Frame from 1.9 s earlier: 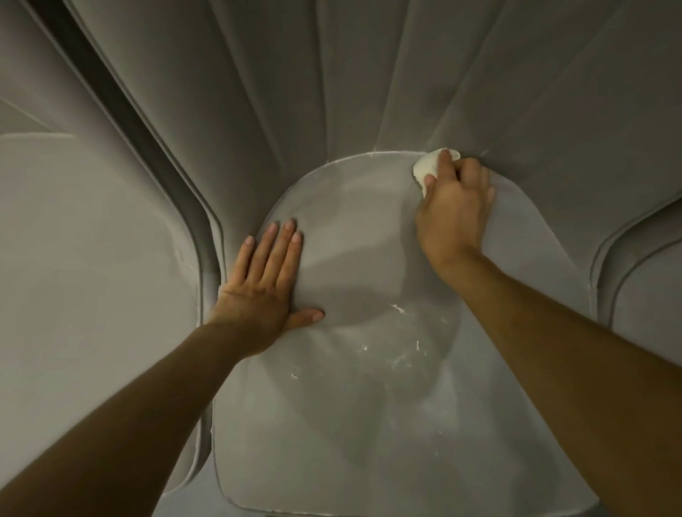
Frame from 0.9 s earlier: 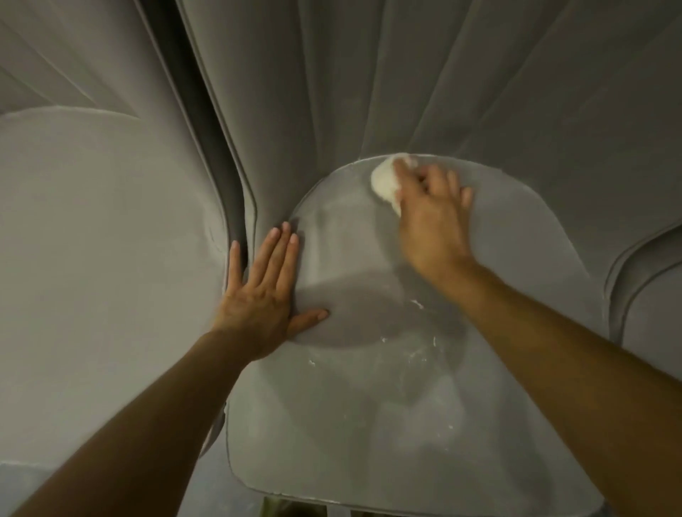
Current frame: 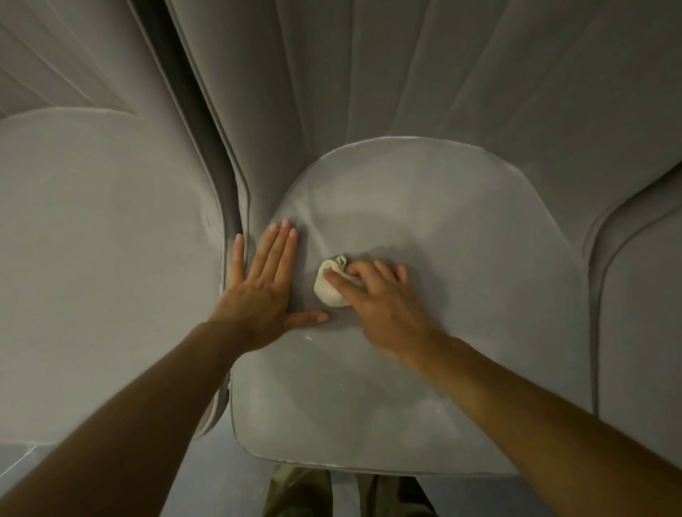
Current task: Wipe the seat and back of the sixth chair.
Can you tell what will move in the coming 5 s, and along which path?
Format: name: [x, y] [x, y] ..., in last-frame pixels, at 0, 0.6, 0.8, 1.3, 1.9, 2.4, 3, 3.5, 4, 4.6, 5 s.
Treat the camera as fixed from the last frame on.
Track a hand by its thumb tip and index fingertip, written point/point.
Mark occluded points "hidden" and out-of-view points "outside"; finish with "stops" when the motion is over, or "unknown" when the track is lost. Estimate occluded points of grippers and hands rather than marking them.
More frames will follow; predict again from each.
white cleaning cloth: [334, 281] [392, 299] [490, 254] [422, 311] [449, 326] [510, 374] [439, 342] [428, 270] [348, 283] [300, 229] [277, 323]
left hand: [329, 315]/[288, 224] [382, 343]/[349, 231] [401, 367]/[378, 240] [406, 371]/[381, 242] [420, 378]/[391, 251] [356, 439]/[330, 299] [311, 437]/[277, 302] [306, 422]/[265, 301] [278, 441]/[246, 326] [268, 410]/[220, 292] [259, 385]/[224, 265]
right hand: [359, 301]/[332, 275] [397, 318]/[391, 285] [497, 273]/[499, 241] [421, 334]/[430, 300] [443, 342]/[456, 313] [497, 395]/[513, 371] [421, 360]/[452, 340] [422, 287]/[440, 252] [354, 302]/[361, 267] [307, 240]/[303, 204] [296, 344]/[277, 311]

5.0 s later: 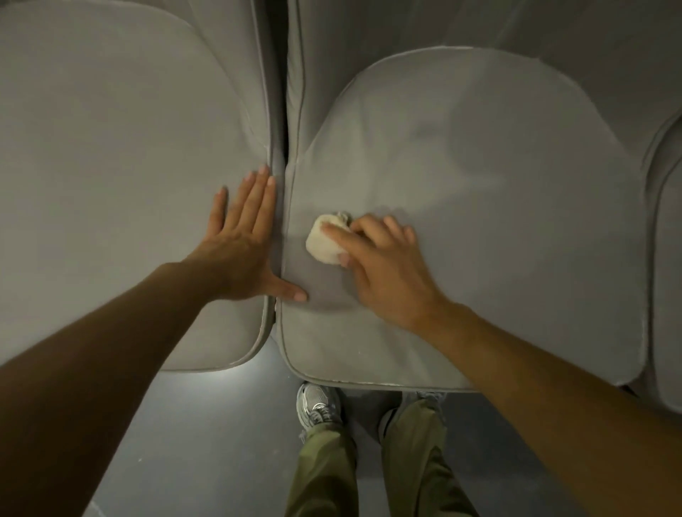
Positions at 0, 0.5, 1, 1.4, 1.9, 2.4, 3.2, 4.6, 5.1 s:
white cleaning cloth: [327, 238] [323, 309] [300, 362] [586, 305] [648, 284] [593, 208] [461, 6] outside hidden
left hand: [312, 299]/[270, 173] [309, 349]/[273, 218] [283, 395]/[249, 275] [410, 382]/[365, 261] [465, 352]/[420, 235] [474, 318]/[416, 196] [380, 121]/[334, 24] outside outside
right hand: [349, 258]/[326, 227] [342, 333]/[325, 290] [309, 389]/[302, 350] [570, 319]/[596, 289] [647, 299]/[665, 274] [601, 230]/[597, 195] [450, 33]/outside outside unknown

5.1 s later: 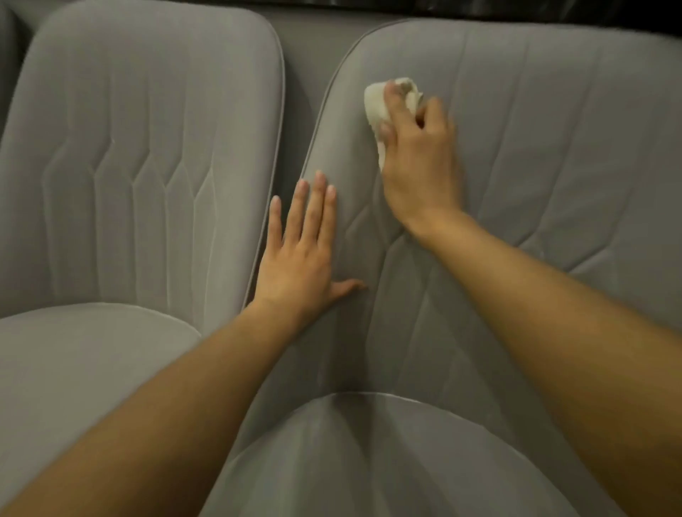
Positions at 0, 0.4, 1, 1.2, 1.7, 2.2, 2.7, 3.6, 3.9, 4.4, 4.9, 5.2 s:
white cleaning cloth: [388, 109] [375, 179] [388, 97] [421, 5] [444, 36] [426, 158] [405, 215] [400, 216] [381, 293] [360, 336] [359, 332] [401, 272]
left hand: [362, 280]/[326, 183] [372, 270]/[331, 172] [384, 236]/[345, 144] [383, 235]/[343, 146] [379, 242]/[341, 157] [366, 265]/[332, 184] [364, 269]/[332, 187] [347, 300]/[321, 224] [342, 306]/[318, 233] [329, 325]/[313, 256] [331, 324]/[312, 255] [331, 342]/[313, 254]
right hand: [387, 122]/[392, 80] [374, 195]/[376, 163] [386, 107]/[385, 78] [430, 8]/outside [445, 40]/outside [419, 164]/[424, 137] [396, 229]/[406, 200] [395, 227]/[421, 196] [383, 296]/[401, 265] [352, 343]/[374, 312] [352, 341]/[368, 311] [392, 279]/[419, 247]

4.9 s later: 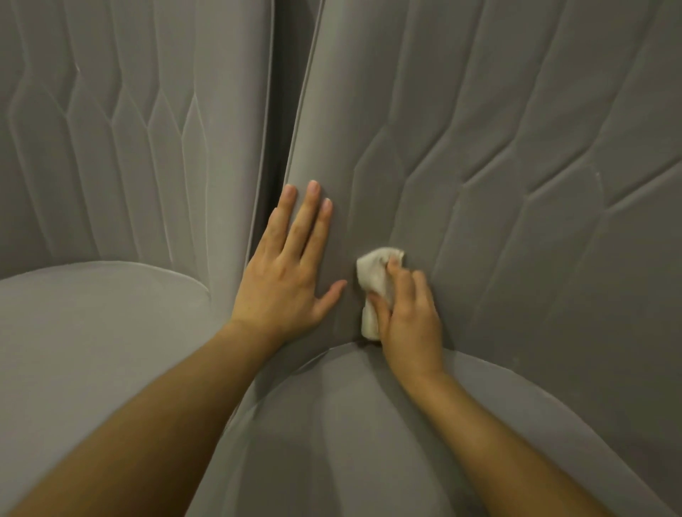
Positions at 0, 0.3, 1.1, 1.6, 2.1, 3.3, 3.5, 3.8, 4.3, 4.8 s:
white cleaning cloth: [376, 278] [425, 206] [482, 133] [474, 149] [450, 156] [523, 58] outside [564, 30] [525, 66] [519, 114]
left hand: [345, 270]/[320, 192] [345, 290]/[321, 191] [378, 234]/[362, 115] [379, 227]/[360, 116] [387, 205]/[366, 86] [442, 118]/[416, 9] [443, 131]/[423, 26] [446, 133]/[426, 30] [439, 159]/[422, 55] [429, 201]/[416, 108]
right hand: [369, 287]/[385, 255] [415, 213]/[447, 174] [470, 145]/[511, 95] [468, 156]/[500, 112] [451, 166]/[462, 128] [523, 82]/[540, 41] outside [567, 55]/[596, 15] [522, 101]/[562, 54] [502, 150]/[556, 97]

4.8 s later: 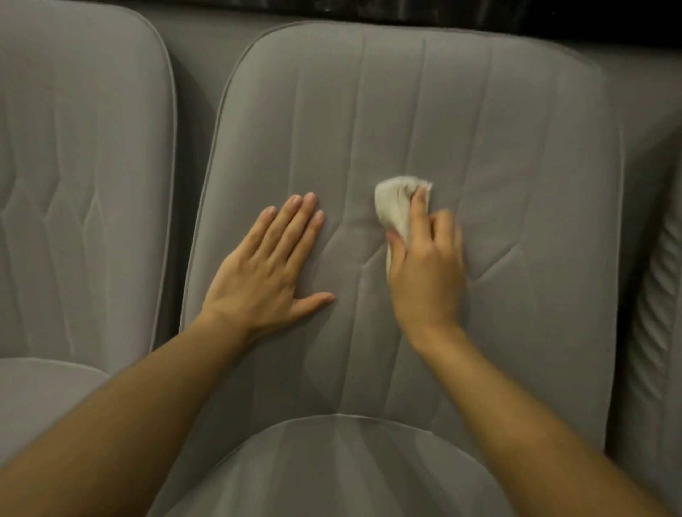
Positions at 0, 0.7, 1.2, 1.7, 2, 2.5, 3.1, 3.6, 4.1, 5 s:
white cleaning cloth: [399, 207] [356, 315] [359, 319] [353, 303] [354, 358] [379, 342] [375, 373] [450, 192] [474, 112] [453, 178]
left hand: [332, 282]/[312, 203] [336, 296]/[316, 208] [329, 354]/[320, 257] [324, 365]/[315, 261] [316, 366]/[320, 259] [346, 350]/[343, 260] [345, 357]/[343, 261] [394, 292]/[373, 174] [392, 285]/[364, 182] [454, 235]/[415, 110]
right hand: [390, 235]/[424, 195] [353, 325]/[374, 298] [354, 331]/[376, 304] [343, 308]/[370, 287] [352, 365]/[365, 327] [384, 351]/[397, 325] [373, 393]/[389, 361] [442, 207]/[475, 176] [468, 124]/[508, 83] [457, 194]/[471, 165]

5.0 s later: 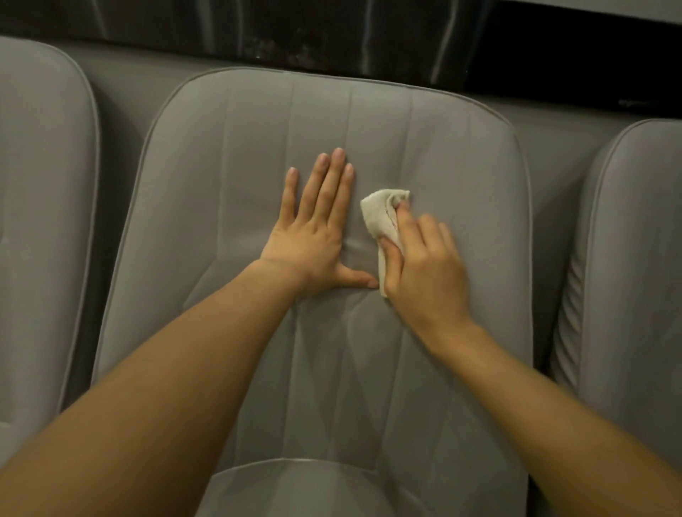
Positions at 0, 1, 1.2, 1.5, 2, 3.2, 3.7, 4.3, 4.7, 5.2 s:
white cleaning cloth: [384, 219] [431, 166] [392, 254] [454, 160] [409, 245] [388, 321] [388, 377] [404, 260] [364, 344] [417, 281]
left hand: [386, 274]/[340, 157] [371, 293]/[332, 195] [365, 297]/[330, 194] [360, 302]/[327, 205] [328, 353]/[311, 243] [304, 399]/[297, 299] [305, 399]/[298, 299] [306, 407]/[301, 296] [303, 407]/[308, 289] [425, 304]/[402, 181]
right hand: [386, 235]/[401, 206] [431, 177]/[452, 148] [399, 269]/[411, 240] [448, 169]/[477, 140] [411, 259]/[436, 227] [388, 336]/[412, 308] [398, 384]/[416, 357] [405, 278]/[433, 247] [377, 354]/[384, 319] [424, 306]/[436, 275]

